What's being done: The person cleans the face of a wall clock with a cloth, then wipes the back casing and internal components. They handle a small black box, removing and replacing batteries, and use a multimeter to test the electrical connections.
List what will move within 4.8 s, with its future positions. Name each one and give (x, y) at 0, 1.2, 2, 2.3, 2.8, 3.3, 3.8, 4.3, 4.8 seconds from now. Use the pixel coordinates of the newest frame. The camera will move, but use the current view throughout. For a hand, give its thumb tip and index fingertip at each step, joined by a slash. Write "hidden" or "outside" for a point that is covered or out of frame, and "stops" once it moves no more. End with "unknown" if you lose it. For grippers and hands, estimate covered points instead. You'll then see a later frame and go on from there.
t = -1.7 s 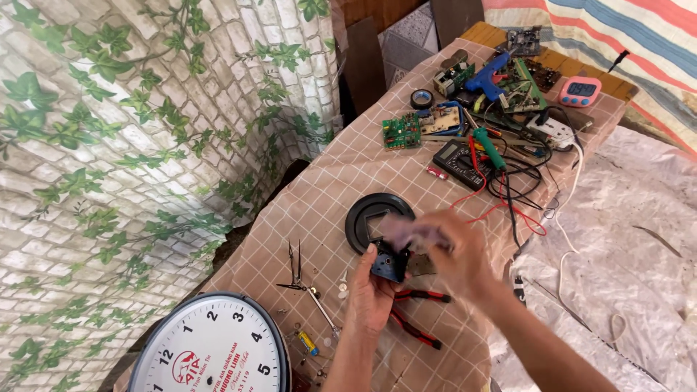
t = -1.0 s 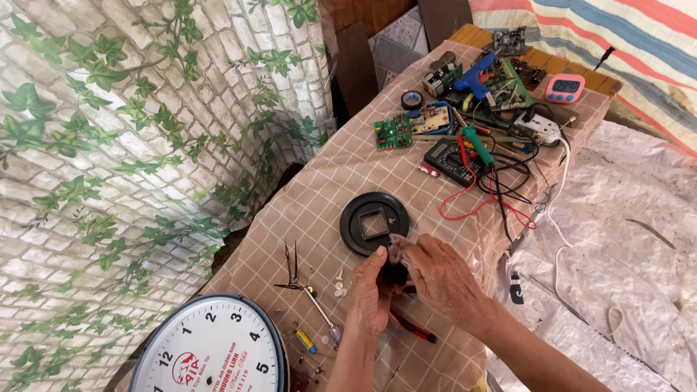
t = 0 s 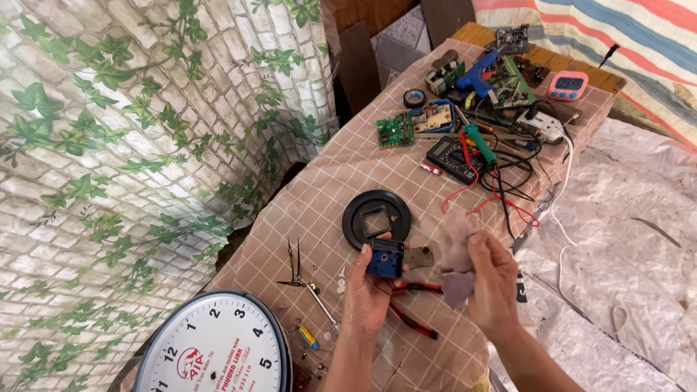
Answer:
pale purple cloth: (456, 256) (427, 268) (418, 265) (418, 263) (421, 264) (435, 315) (443, 280) (419, 221) (426, 217)
black square clock movement case: (386, 259) (401, 263) (405, 257) (402, 263) (405, 267) (409, 265) (408, 260) (411, 241) (412, 237)
left hand: (368, 247)/(389, 237) (384, 252)/(401, 242) (393, 251)/(405, 238) (390, 253)/(402, 241) (396, 256)/(409, 247) (396, 256)/(409, 246) (392, 247)/(408, 239) (406, 218)/(419, 222) (407, 218)/(418, 222)
right hand: (471, 238)/(461, 236) (430, 272)/(418, 255) (420, 286)/(405, 271) (433, 277)/(416, 266) (437, 284)/(419, 269) (433, 271)/(426, 262) (445, 259)/(435, 258) (425, 231)/(418, 223) (431, 231)/(418, 221)

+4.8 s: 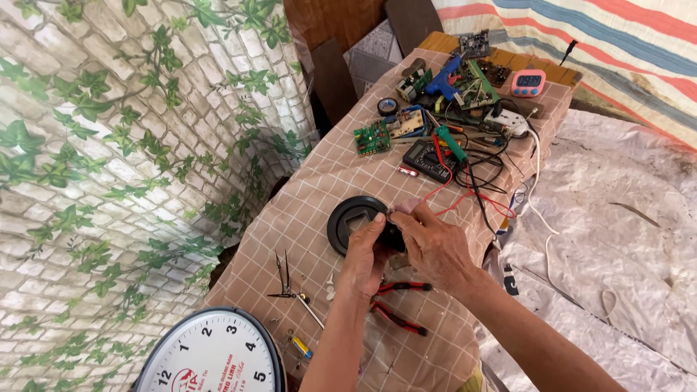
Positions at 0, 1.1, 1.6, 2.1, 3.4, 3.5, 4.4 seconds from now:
pale purple cloth: (400, 213) (394, 260) (410, 271) (393, 231) (422, 239) (432, 202) (407, 80)
black square clock movement case: (391, 235) (384, 249) (393, 252) (371, 237) (353, 252) (355, 250) (338, 253)
left hand: (384, 217)/(396, 220) (377, 231)/(388, 231) (388, 232)/(397, 224) (353, 221)/(393, 221) (337, 243)/(361, 234) (342, 244)/(366, 239) (352, 247)/(337, 236)
right hand: (406, 227)/(392, 218) (392, 260)/(393, 231) (403, 222)/(390, 223) (380, 256)/(370, 243) (410, 200)/(405, 199) (423, 167)/(414, 167) (406, 105)/(393, 89)

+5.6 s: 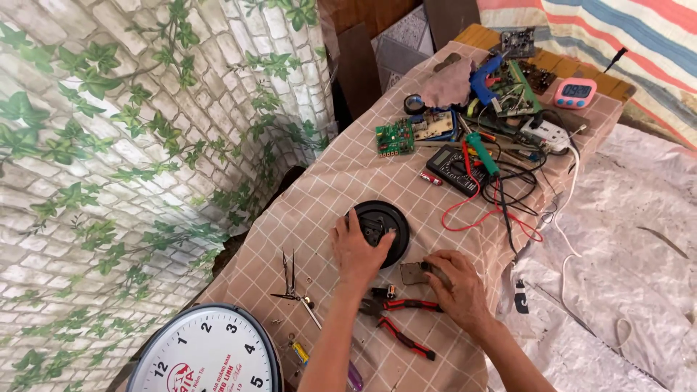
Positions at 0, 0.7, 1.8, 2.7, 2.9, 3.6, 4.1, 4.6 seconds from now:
small copper coil assembly: (386, 292) (386, 292) (386, 292) (386, 292) (393, 291) (377, 258) (373, 268) (381, 244)
left hand: (389, 234)/(352, 209) (369, 246)/(361, 216) (404, 280)/(397, 250) (390, 299)/(383, 287) (393, 300)/(384, 293) (379, 264)/(378, 264) (377, 275)/(375, 275) (368, 259)/(353, 235)
right hand: (427, 274)/(425, 258) (423, 277)/(425, 257) (416, 281)/(421, 263) (412, 291)/(409, 270) (406, 292)/(401, 275) (389, 282)/(386, 262) (380, 288)/(380, 267) (393, 254)/(388, 238)

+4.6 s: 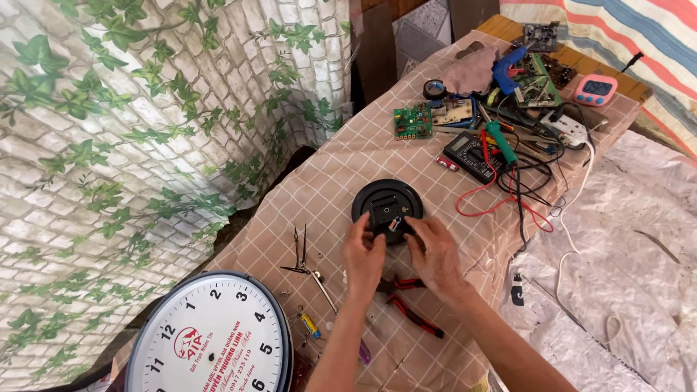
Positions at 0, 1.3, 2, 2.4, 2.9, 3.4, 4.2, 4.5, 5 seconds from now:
small copper coil assembly: (395, 224) (380, 215) (381, 210) (382, 209) (381, 209) stops
left hand: (381, 237)/(367, 213) (383, 224)/(371, 198) (379, 224)/(369, 202) (372, 226)/(369, 204) (370, 226)/(372, 207) (379, 223)/(369, 205) (391, 227)/(377, 211) (385, 231)/(374, 209) (386, 238)/(377, 211)
right hand: (406, 234)/(404, 218) (397, 215)/(393, 197) (387, 226)/(393, 199) (379, 228)/(397, 201) (375, 230)/(396, 203) (387, 236)/(400, 205) (396, 238)/(395, 206) stops

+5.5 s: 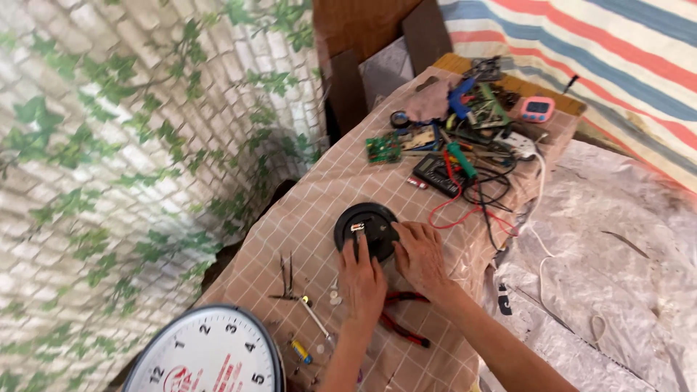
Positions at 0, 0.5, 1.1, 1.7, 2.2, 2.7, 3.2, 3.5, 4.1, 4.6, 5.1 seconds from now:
red multimeter probe: (449, 168) (449, 168) (449, 168) (449, 168) (449, 168) (449, 168) (449, 168) (449, 168) (449, 168) (451, 164) (426, 177)
left hand: (374, 261)/(364, 237) (419, 317)/(420, 299) (438, 240)/(430, 216) (459, 197)/(417, 163) (457, 194)/(418, 156) (456, 196)/(418, 158) (454, 199)/(418, 160) (455, 198)/(417, 160) (461, 195)/(422, 158) (448, 217)/(441, 202) (440, 185)/(438, 186)
right hand: (397, 245)/(393, 224) (456, 200)/(451, 200) (449, 177)/(442, 177) (437, 176)/(436, 173) (437, 173)/(437, 165) (438, 173)/(433, 169) (439, 174)/(434, 172) (439, 174)/(435, 174) (468, 162)/(468, 157) (451, 182)/(460, 180) (440, 204)/(446, 207)

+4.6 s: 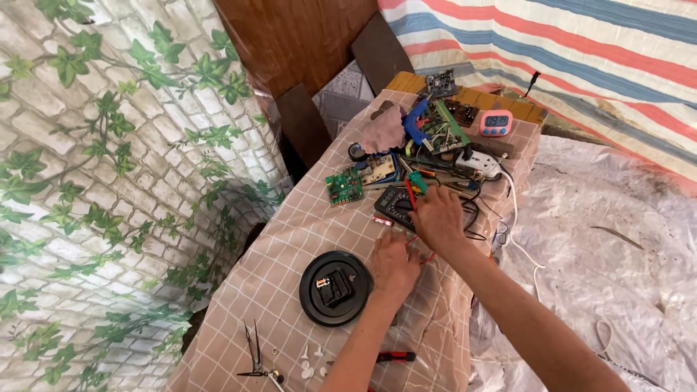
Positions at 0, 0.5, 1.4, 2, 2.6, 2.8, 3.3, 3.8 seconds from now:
red multimeter probe: (411, 194) (383, 218) (338, 342) (329, 361) (332, 361) stops
green-handled soldering iron: (417, 180) (417, 180) (423, 185) (459, 166) (475, 193) (462, 184) (460, 181) (472, 166)
left hand: (415, 253)/(406, 236) (395, 227)/(396, 225) (347, 346)/(355, 335) (334, 361)/(343, 348) (340, 366)/(347, 353) stops
right hand: (413, 214)/(422, 210) (398, 247)/(406, 250) (440, 216)/(453, 202) (483, 189)/(477, 192) (500, 214)/(497, 207) (483, 203)/(486, 196) (474, 205)/(480, 193) (490, 191)/(494, 181)

